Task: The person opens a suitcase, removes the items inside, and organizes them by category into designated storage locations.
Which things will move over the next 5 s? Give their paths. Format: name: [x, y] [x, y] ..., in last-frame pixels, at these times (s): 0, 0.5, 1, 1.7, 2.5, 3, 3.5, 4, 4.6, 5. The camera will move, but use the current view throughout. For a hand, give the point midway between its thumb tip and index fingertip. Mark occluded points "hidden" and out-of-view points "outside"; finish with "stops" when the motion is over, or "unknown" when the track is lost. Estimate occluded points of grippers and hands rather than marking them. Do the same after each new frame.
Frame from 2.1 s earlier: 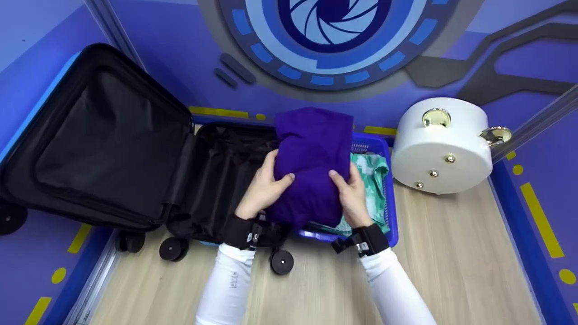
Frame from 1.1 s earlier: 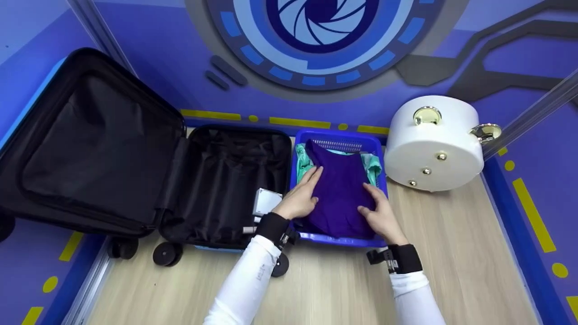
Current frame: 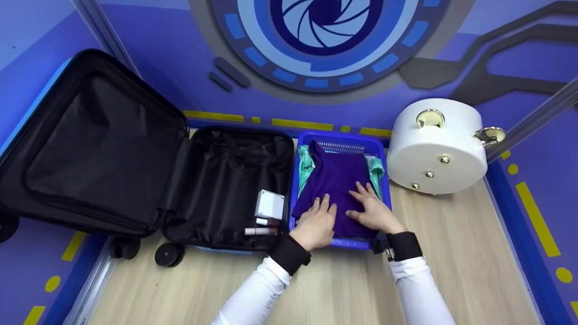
purple folded garment: [339, 188] [331, 185] [334, 177] stops
blue plastic basket: [341, 190] [341, 190] [341, 190] [341, 190] [341, 190] [341, 190] [339, 177] [338, 169] stops
left hand: [336, 221] [334, 223] [334, 224] [322, 222] [322, 223] [295, 240] [295, 248] stops
right hand: [352, 203] [335, 178] [311, 178] [357, 208] [333, 237] [333, 238] unknown

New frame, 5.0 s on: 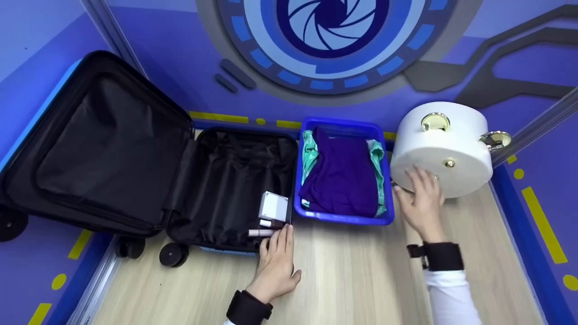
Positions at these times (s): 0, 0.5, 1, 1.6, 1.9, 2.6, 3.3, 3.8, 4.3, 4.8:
white round drawer organizer with gold ears: [442, 149] [441, 151] [440, 151] [449, 166] [454, 187] [463, 232] [466, 241] [466, 247] stops
right hand: [404, 182] [440, 142] [429, 147] [432, 155] [435, 174] [444, 221] [447, 229] [463, 233] [522, 243] [496, 250]

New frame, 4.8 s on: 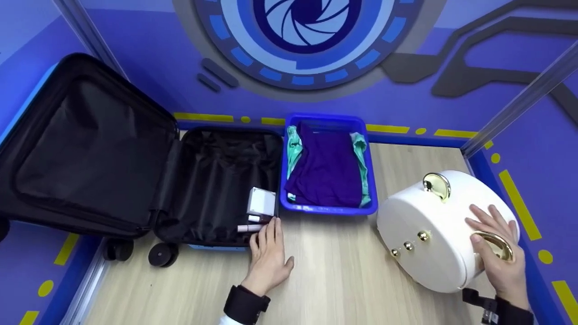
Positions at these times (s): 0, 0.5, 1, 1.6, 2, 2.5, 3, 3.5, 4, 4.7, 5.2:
pink lip gloss tube: [251, 227] [251, 227] [251, 227] [251, 227] [251, 227] [251, 227] [251, 227] [254, 228] [257, 228] [263, 213] [350, 210]
left hand: [290, 240] [372, 246] [423, 240] [417, 247] [400, 258] [393, 264] [364, 243] [271, 205] [254, 223] [267, 213] [351, 209]

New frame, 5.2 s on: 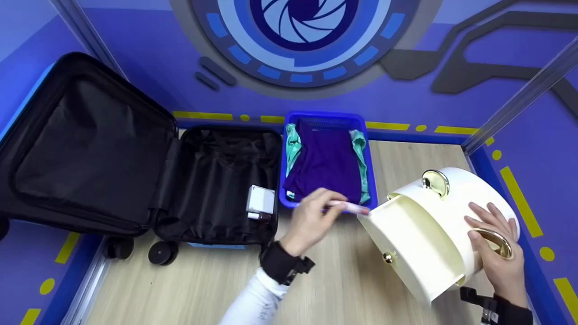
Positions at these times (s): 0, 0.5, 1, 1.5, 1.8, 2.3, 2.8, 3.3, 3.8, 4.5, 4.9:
pink lip gloss tube: [349, 208] [402, 233] hidden hidden hidden hidden hidden hidden hidden hidden hidden
left hand: [349, 206] [405, 232] [402, 235] [382, 223] [379, 250] [393, 260] [413, 245] [425, 238] [410, 245] [410, 248] [408, 249]

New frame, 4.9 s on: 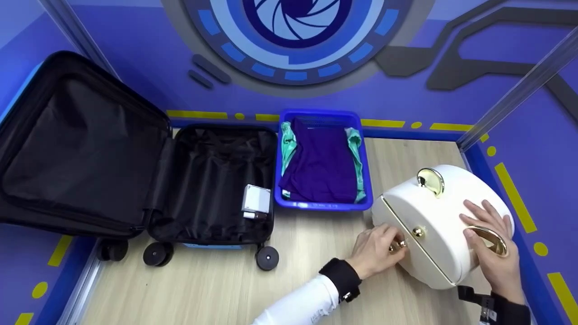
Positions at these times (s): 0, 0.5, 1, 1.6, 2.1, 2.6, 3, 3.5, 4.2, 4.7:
white square compact case: [256, 199] [256, 199] [256, 199] [256, 199] [256, 199] [259, 198] [257, 195] [251, 175] [346, 194] [392, 230]
left hand: [404, 247] [388, 260] [379, 269] [313, 211] [260, 195] [252, 194] [253, 193] [250, 172] [346, 195] [394, 222]

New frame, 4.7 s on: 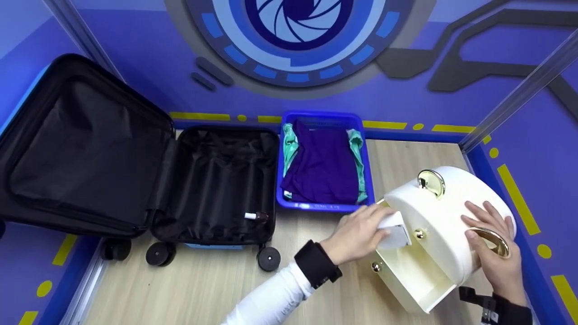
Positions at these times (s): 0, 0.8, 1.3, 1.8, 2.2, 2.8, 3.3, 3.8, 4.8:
white square compact case: [393, 231] [392, 242] [391, 242] [388, 239] [388, 239] [388, 239] hidden hidden hidden
left hand: [395, 223] [389, 236] [390, 233] [364, 247] [378, 270] [387, 265] [404, 251] [407, 247] [395, 254]

